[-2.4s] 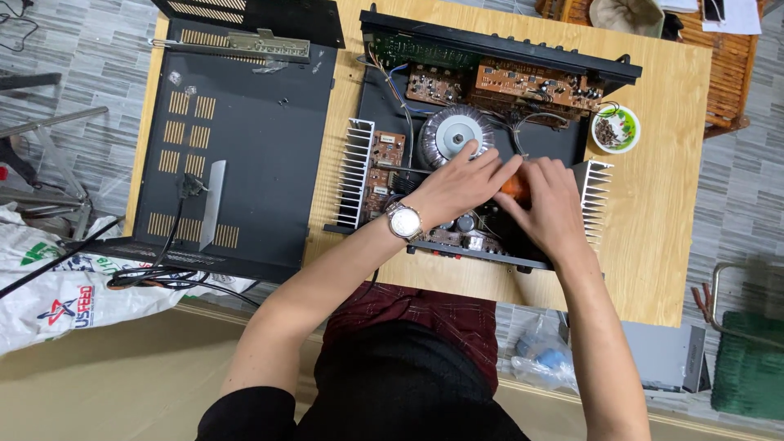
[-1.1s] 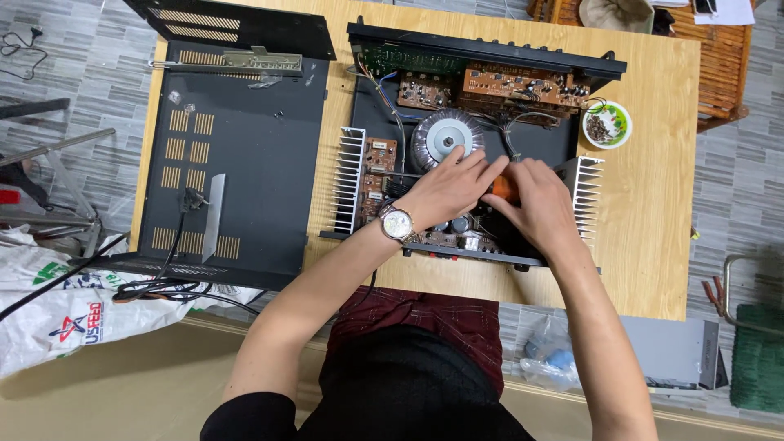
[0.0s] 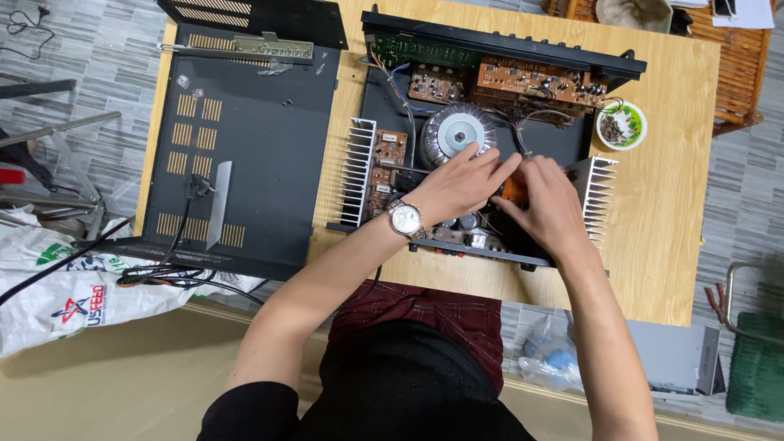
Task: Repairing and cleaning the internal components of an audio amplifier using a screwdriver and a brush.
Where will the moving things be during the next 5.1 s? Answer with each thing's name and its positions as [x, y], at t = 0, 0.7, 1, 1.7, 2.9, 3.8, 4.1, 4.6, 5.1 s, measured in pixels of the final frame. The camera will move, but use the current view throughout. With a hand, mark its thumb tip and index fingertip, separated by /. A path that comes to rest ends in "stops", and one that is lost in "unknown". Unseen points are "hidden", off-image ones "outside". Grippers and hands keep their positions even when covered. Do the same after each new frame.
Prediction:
orange-handled screwdriver: [512, 189] [513, 191] [499, 181] stops
left hand: [487, 185]/[523, 150] [490, 187]/[523, 153] [462, 179]/[480, 149] [383, 164]/[380, 163] [371, 157]/[363, 156] [390, 171]/[383, 166] [390, 169]/[382, 173] [388, 176]/[387, 170] [391, 164]/[389, 162]

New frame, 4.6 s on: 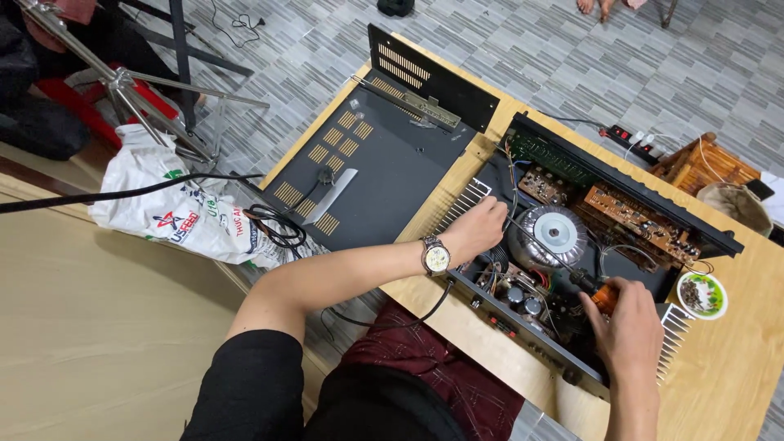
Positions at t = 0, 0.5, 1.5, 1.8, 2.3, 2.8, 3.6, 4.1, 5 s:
orange-handled screwdriver: [583, 282] [582, 280] [585, 277] [589, 277] [589, 279] [585, 273] [546, 215] [541, 214] [545, 207]
left hand: [483, 234]/[483, 230] [488, 227]/[487, 224] [487, 228]/[484, 223] [489, 225]/[487, 221] [488, 199]/[491, 203] [479, 185]/[475, 172] [419, 233]/[415, 222] [434, 229]/[430, 217] [465, 159]/[461, 156]
right hand: [582, 298]/[611, 283] [581, 299]/[611, 284] [586, 293]/[611, 283] [588, 291]/[614, 281] [584, 294]/[613, 284] [584, 289]/[614, 280] [546, 229]/[570, 224] [538, 229]/[563, 220] [549, 222]/[568, 213]

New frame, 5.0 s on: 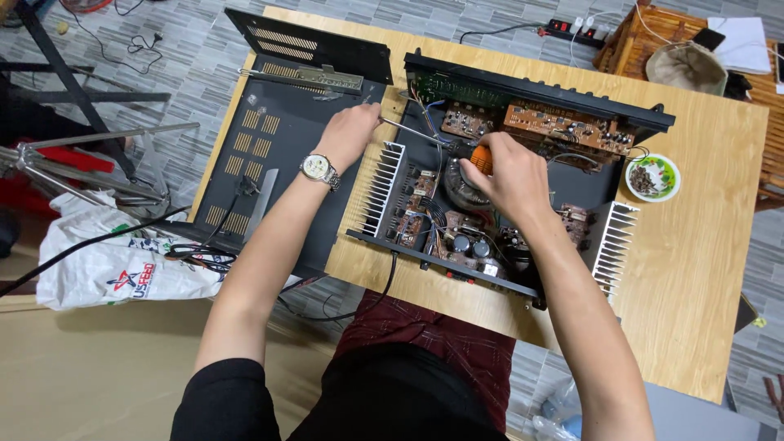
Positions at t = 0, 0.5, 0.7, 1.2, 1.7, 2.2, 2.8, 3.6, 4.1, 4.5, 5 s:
orange-handled screwdriver: [458, 148] [620, 223] [705, 303] [659, 312] [658, 308] [651, 306] [650, 305] stops
narrow brown circuit board: [416, 208] [416, 208] [416, 208] [416, 208] [411, 227] [414, 211] [416, 205] [443, 185] [451, 199] [445, 216] [444, 209]
left hand: [376, 122]/[372, 120] [322, 115]/[323, 122] [329, 109]/[330, 111] [398, 181]/[398, 172] [410, 203]/[423, 196] [404, 193]/[421, 197] [420, 197]/[436, 201] [455, 215]/[455, 223] [473, 235]/[462, 233] [477, 250]/[475, 244] [485, 244]/[484, 243]
right hand: [466, 163]/[483, 146] [617, 242]/[646, 229] [697, 322]/[718, 323] [651, 325]/[667, 331] [650, 322]/[664, 330] [645, 320]/[660, 326] [642, 317]/[659, 325] [637, 313]/[656, 324] [681, 333]/[692, 330] [535, 217]/[531, 199] [470, 161]/[458, 169]

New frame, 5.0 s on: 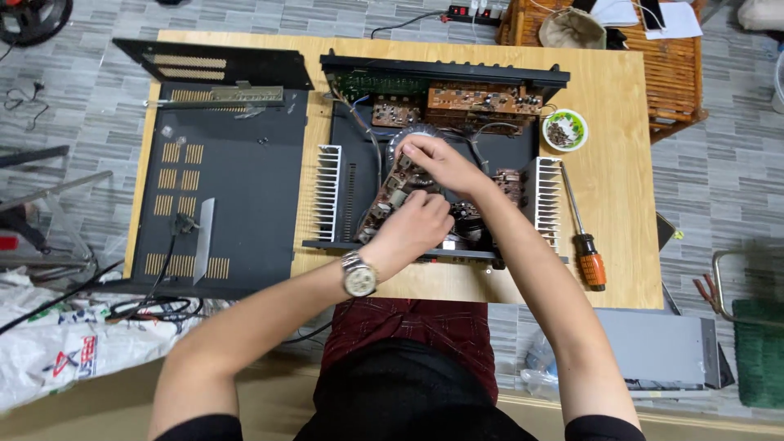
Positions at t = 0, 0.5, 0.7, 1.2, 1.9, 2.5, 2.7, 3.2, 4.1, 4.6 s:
narrow brown circuit board: [390, 196] [408, 178] [409, 177] [392, 179] stops
left hand: [436, 220]/[434, 220] [394, 198]/[386, 175] [401, 203]/[393, 183] [396, 198]/[388, 177] [398, 194]/[391, 183] [398, 195]/[384, 188] [400, 194]/[386, 187] [393, 192]/[386, 186] [393, 193]/[383, 191] [394, 193]/[377, 187]
right hand: [403, 145]/[394, 155] [420, 146]/[403, 156] [422, 144]/[404, 157] [428, 146]/[432, 137] [407, 191]/[407, 199] [404, 192]/[406, 204] [404, 192]/[407, 203] [398, 196]/[395, 193] [395, 197]/[395, 206] [398, 197]/[400, 203]

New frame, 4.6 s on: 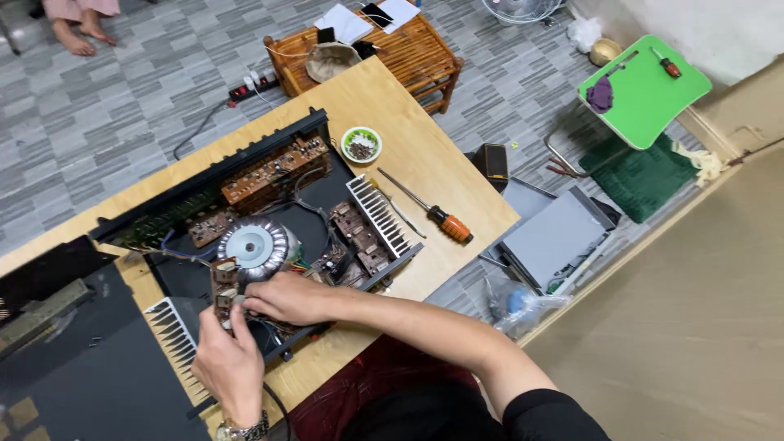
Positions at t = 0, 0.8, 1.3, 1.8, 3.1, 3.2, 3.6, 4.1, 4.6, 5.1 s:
narrow brown circuit board: [225, 292] [222, 291] [230, 289] [227, 285] [232, 292] [232, 291] [232, 285] [225, 290] [205, 296] [144, 362]
left hand: [237, 307]/[220, 312] [232, 303]/[217, 314] [237, 304]/[221, 310] [236, 306]/[219, 312] [240, 304]/[224, 309] [239, 303]/[224, 309] [239, 309]/[226, 308] [229, 311]/[222, 309] [213, 315]/[206, 310] [141, 363]/[133, 355]
right hand: [246, 306]/[256, 307] [244, 305]/[256, 309] [246, 304]/[260, 307] [245, 304]/[257, 311] [247, 299]/[251, 310] [246, 299]/[253, 310] [250, 305]/[261, 314] [242, 304]/[247, 315] [240, 313]/[237, 305] [339, 292]/[330, 272]

